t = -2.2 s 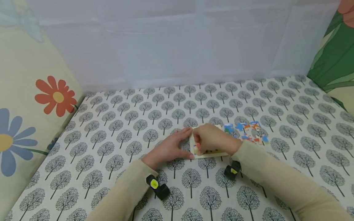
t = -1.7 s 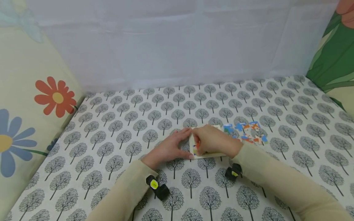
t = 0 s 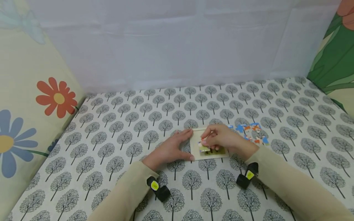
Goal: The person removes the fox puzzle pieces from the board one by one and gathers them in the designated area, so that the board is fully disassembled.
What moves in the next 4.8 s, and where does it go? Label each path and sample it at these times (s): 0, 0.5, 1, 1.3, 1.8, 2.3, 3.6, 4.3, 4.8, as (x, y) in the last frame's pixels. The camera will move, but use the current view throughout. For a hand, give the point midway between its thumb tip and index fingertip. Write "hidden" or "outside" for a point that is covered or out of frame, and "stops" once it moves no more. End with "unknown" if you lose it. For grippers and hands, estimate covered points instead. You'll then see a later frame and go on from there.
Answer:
green puzzle corner piece with orange fox tail: (204, 147) (211, 147) (222, 148) (226, 150) (235, 153) (237, 155) stops
right hand: (190, 141) (197, 140) (207, 142) (211, 143) (219, 147) (220, 149) (220, 152) (218, 143) (210, 139)

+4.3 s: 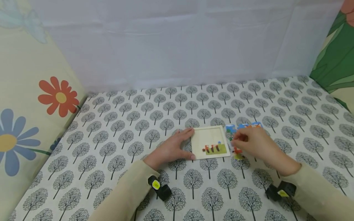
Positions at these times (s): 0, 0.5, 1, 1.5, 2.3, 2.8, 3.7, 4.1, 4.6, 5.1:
right hand: (220, 142) (211, 138) (201, 139) (196, 145) (196, 150) (198, 151) (197, 149) (197, 150) (198, 149) (197, 145)

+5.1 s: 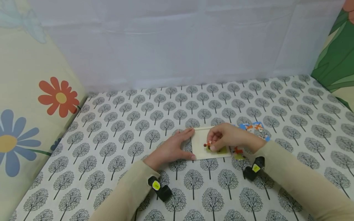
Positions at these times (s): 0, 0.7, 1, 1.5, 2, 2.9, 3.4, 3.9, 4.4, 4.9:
green puzzle edge piece with fox legs: (212, 146) (221, 142) (227, 142) (237, 142) (245, 148) (255, 153) stops
right hand: (198, 145) (205, 137) (210, 136) (219, 138) (230, 143) (238, 148) (239, 147) (240, 148) (240, 140) (235, 134)

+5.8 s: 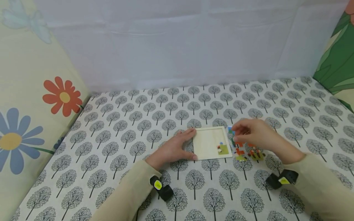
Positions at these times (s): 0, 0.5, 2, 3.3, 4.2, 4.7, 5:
green puzzle corner piece with blue spot: (223, 149) (223, 149) (223, 149) (224, 148) (235, 145) (251, 147) (261, 149)
right hand: (220, 134) (212, 139) (210, 149) (211, 144) (220, 136) (234, 137) (243, 140)

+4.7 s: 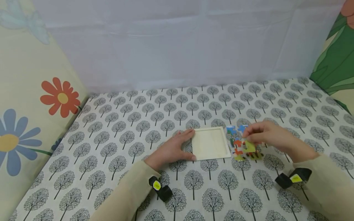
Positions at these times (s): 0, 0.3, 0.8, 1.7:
green puzzle corner piece with blue spot: (249, 147) (259, 149) (269, 153) (272, 154)
right hand: (232, 138) (241, 140) (250, 143) (253, 146)

